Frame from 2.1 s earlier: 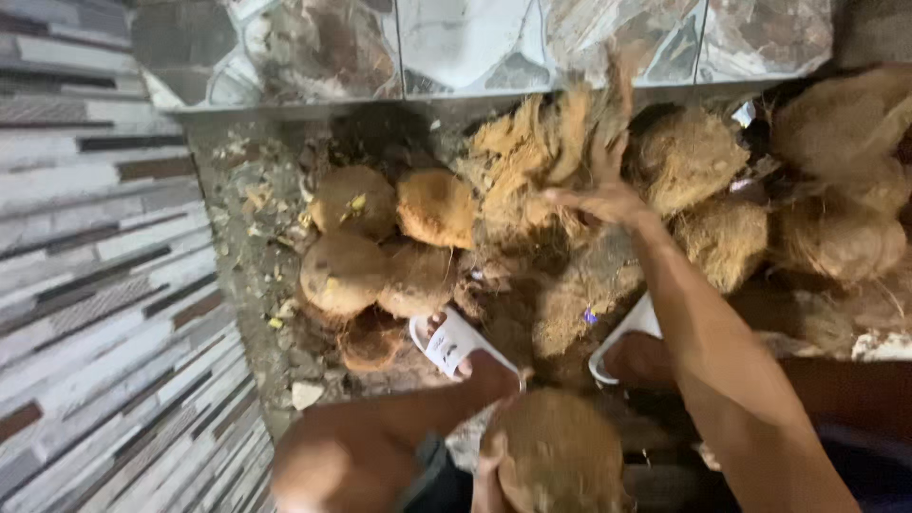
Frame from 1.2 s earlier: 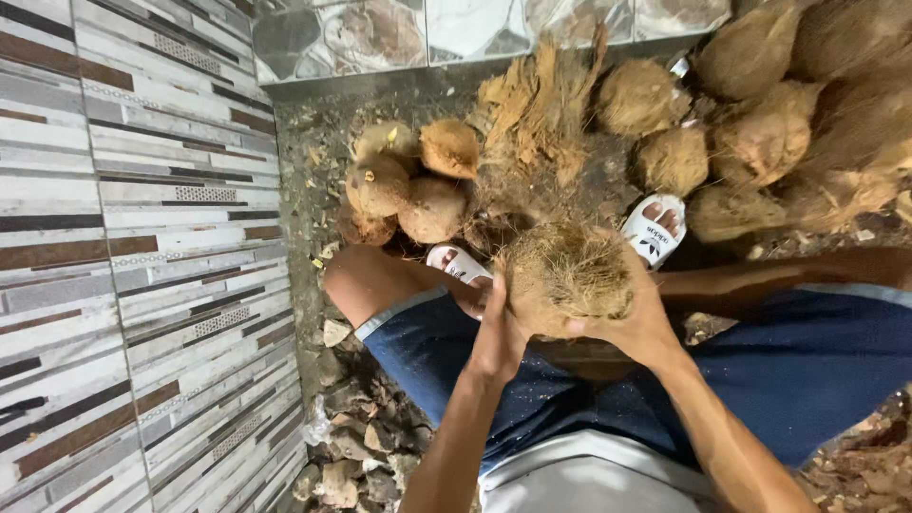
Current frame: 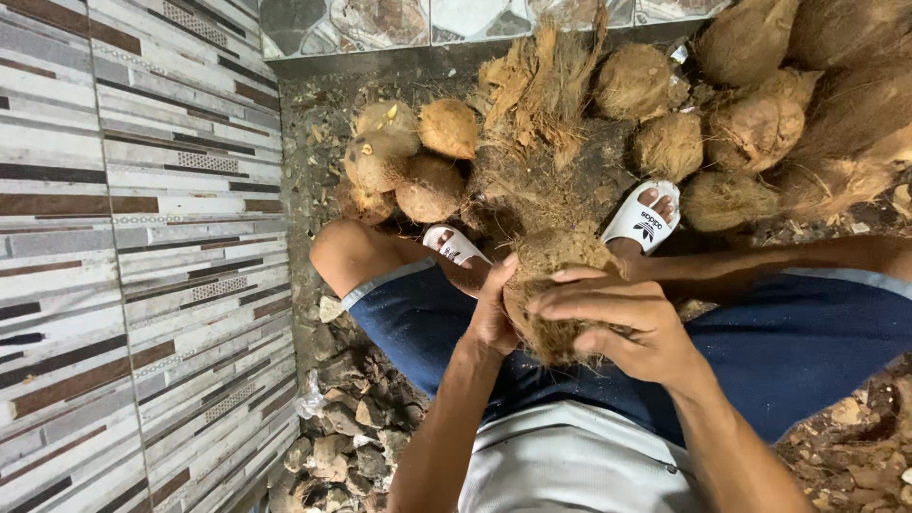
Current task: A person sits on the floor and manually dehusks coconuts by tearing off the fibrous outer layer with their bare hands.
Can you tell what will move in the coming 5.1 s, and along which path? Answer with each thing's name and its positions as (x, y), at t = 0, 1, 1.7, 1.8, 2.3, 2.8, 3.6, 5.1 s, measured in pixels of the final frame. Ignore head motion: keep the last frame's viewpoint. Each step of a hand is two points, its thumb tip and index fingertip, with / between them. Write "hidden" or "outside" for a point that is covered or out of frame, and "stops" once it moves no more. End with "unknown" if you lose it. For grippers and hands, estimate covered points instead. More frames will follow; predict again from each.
fibrous brown coconut: (561, 295) (567, 295) (579, 302) (576, 297) (575, 303) (569, 290) stops
tuft of coconut husk fiber: hidden hidden hidden hidden hidden hidden (615, 305) (650, 274)
left hand: (503, 286)/(554, 275) (531, 252)/(560, 258) (542, 265)/(566, 262) (542, 265)/(568, 264) (538, 265)/(568, 262) (515, 240)/(563, 250) (529, 247)/(577, 259) (507, 267)/(557, 256)
right hand: (573, 352)/(547, 322) (630, 297)/(589, 284) (676, 240)/(650, 317) (681, 260)/(624, 315) (614, 267)/(615, 340) (687, 276)/(613, 290) (706, 226)/(664, 301) (652, 274)/(625, 277)

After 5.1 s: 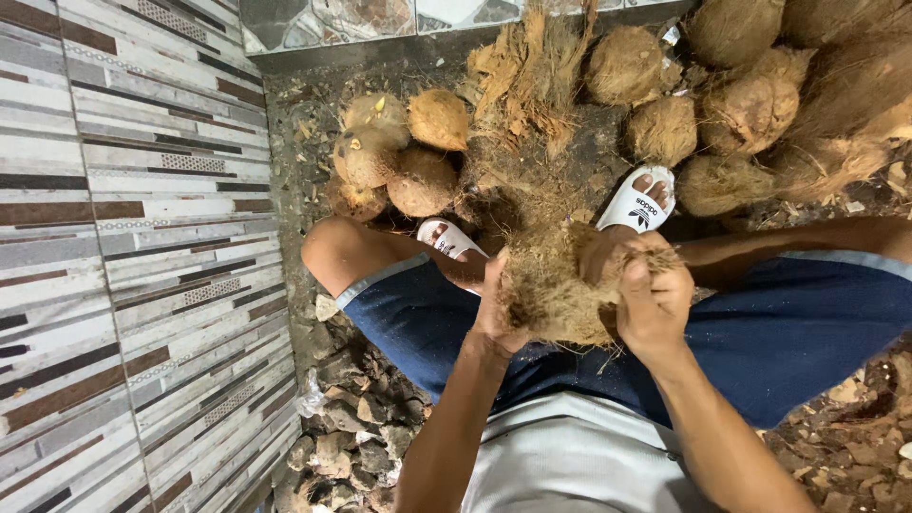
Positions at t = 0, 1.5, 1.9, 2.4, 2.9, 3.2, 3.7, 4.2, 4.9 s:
fibrous brown coconut: (559, 289) (495, 269) (489, 234) (490, 218) (514, 263) (528, 322) (524, 297) (529, 336) (502, 219)
tuft of coconut husk fiber: (644, 268) (691, 187) (565, 204) (553, 143) (546, 115) (558, 40) (542, 30) hidden hidden
left hand: (499, 264)/(550, 252) (437, 244)/(486, 230) (433, 229)/(473, 234) (447, 216)/(480, 183) (462, 239)/(495, 252) (479, 308)/(510, 310) (469, 245)/(510, 250) (473, 273)/(481, 291) (449, 204)/(486, 194)
right hand: (645, 268)/(619, 271) (653, 190)/(657, 189) (558, 215)/(557, 204) (545, 150)/(555, 149) (546, 126)/(549, 107) (563, 44)/(575, 31) (485, 91)/(528, 31) (491, 110)/(535, 44) (539, 207)/(526, 146)

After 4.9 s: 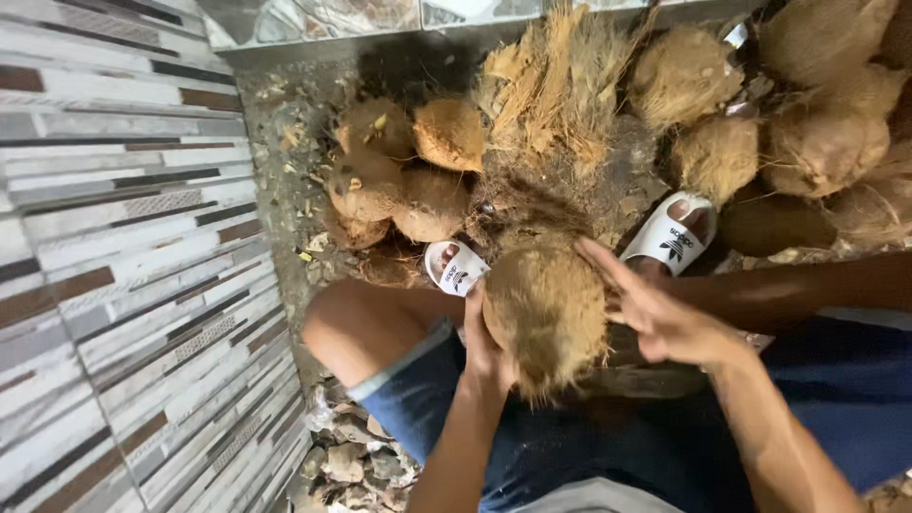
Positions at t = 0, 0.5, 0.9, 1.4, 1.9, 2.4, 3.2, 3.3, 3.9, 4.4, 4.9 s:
fibrous brown coconut: (544, 311) (628, 377) (628, 440) (617, 426) (621, 445) (615, 453) (609, 433) (613, 439) (606, 431) (618, 439) (627, 448)
left hand: (481, 293)/(524, 272) (499, 374)/(552, 331) (553, 375)/(597, 367) (553, 378)/(579, 349) (570, 403)/(599, 366) (570, 382)/(601, 356) (549, 367)/(591, 339) (556, 368)/(598, 345) (547, 372)/(589, 350) (565, 373)/(600, 348) (564, 371)/(602, 348)
right hand: (610, 356)/(582, 238) (625, 462)/(674, 325) outside/(647, 388) (704, 495)/(713, 451) (726, 461)/(691, 447) (713, 487)/(677, 483) (690, 479)/(653, 469) (712, 477)/(663, 476) (710, 442)/(674, 461) (725, 458)/(672, 495) (840, 451)/outside

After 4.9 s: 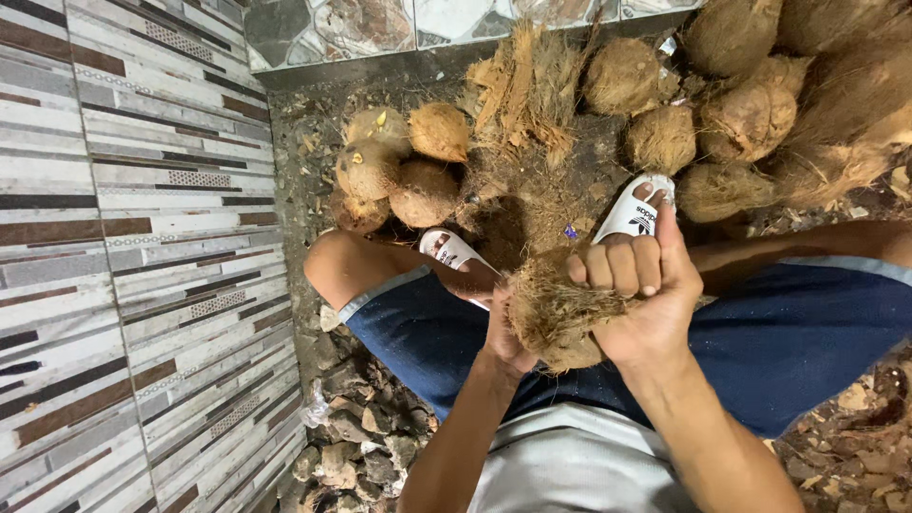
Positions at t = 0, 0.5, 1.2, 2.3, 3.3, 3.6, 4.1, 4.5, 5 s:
fibrous brown coconut: (561, 309) (546, 296) (553, 305) (559, 309) (562, 306) (569, 314) (573, 314) (574, 323) (588, 321)
long strip of coconut husk: hidden hidden hidden (596, 272) (604, 289) (598, 308) (605, 301) (604, 322) (631, 295)
left hand: (520, 279)/(555, 269) (498, 265)/(543, 257) (507, 274)/(548, 270) (515, 282)/(549, 273) (536, 278)/(559, 265) (529, 278)/(561, 270) (531, 277)/(571, 282) (536, 291)/(580, 286) (538, 288)/(580, 273)
right hand: (672, 213)/(656, 300) (591, 327)/(570, 278) (612, 257)/(592, 286) (623, 259)/(607, 278) (657, 265)/(636, 293) (650, 261)/(625, 306) (655, 266)/(625, 302) (656, 258)/(645, 320) (699, 219)/(669, 287)

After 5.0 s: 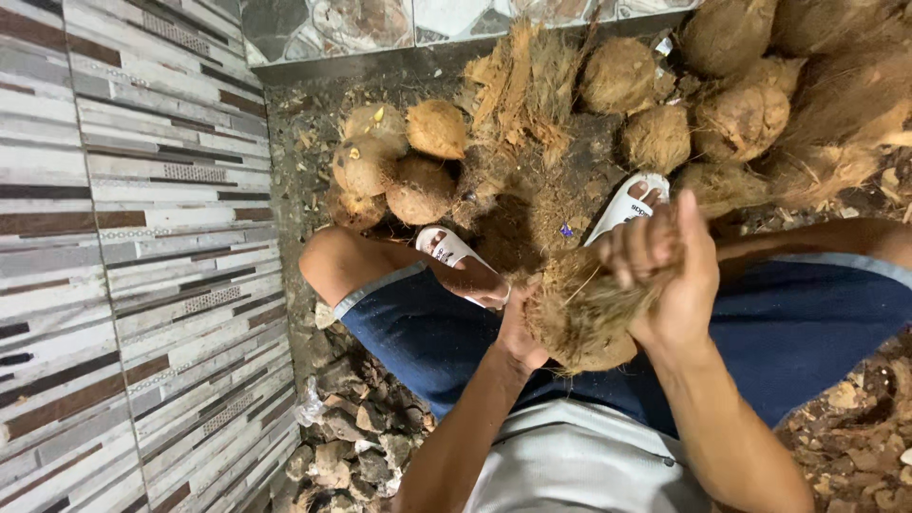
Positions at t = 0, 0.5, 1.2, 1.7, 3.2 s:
fibrous brown coconut: (584, 313) (573, 315) (561, 310) (561, 312) (505, 256)
long strip of coconut husk: (627, 288) (608, 301) (658, 281) (664, 259) (568, 206)
left hand: (535, 281)/(576, 267) (525, 264)/(570, 271) (526, 264)/(565, 278) (514, 301)/(549, 258) (456, 225)/(499, 227)
right hand: (694, 213)/(665, 280) (627, 268)/(633, 314) (641, 323)/(604, 258) (692, 229)/(655, 268) (548, 216)/(542, 195)

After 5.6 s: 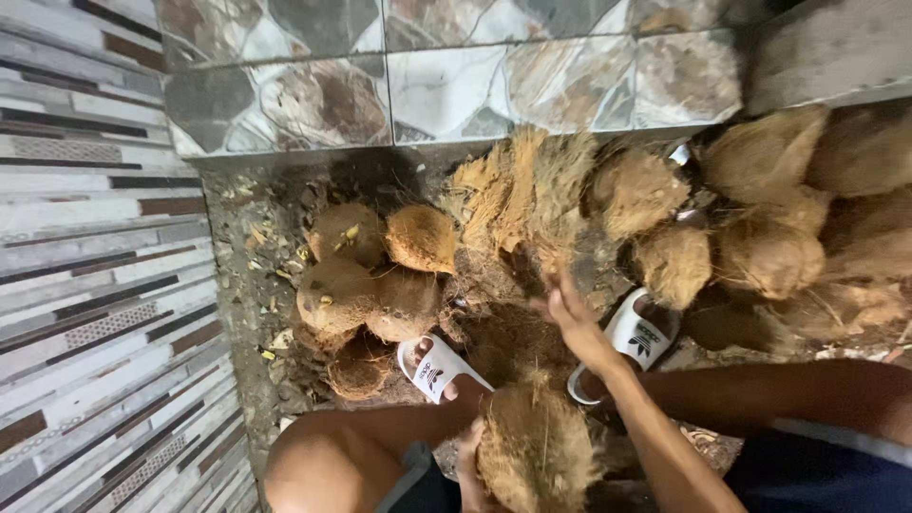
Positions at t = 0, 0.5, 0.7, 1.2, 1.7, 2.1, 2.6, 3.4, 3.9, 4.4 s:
fibrous brown coconut: (534, 445) (560, 504) outside outside outside outside outside outside outside outside
left hand: (475, 426)/(525, 411) (503, 463)/(532, 440) outside/(542, 472) outside outside outside outside outside outside outside
right hand: (553, 300)/(558, 266) outside/(599, 448) outside/(637, 498) outside outside outside outside outside outside outside

